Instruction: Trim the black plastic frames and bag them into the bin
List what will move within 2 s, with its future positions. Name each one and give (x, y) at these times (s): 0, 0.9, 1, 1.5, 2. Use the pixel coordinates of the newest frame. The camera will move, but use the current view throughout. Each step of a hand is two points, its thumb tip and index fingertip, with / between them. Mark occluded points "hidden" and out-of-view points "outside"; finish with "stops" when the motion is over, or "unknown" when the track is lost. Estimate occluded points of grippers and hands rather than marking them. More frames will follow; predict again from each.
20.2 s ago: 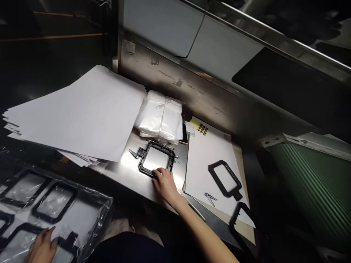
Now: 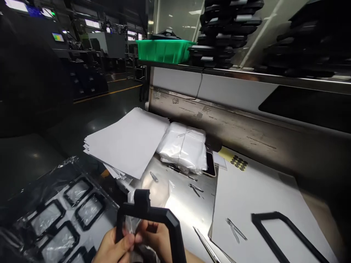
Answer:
black plastic frame: (149, 237) outside outside outside outside
clear plastic bag: (134, 232) (133, 262) (133, 262) (131, 235) (129, 260)
left hand: (134, 235)/(131, 248) (126, 255)/outside (121, 254)/(118, 259) (92, 259)/(100, 242) outside/(99, 248)
right hand: (135, 234)/(142, 242) outside (137, 258)/(144, 254) (145, 211)/(151, 211) outside

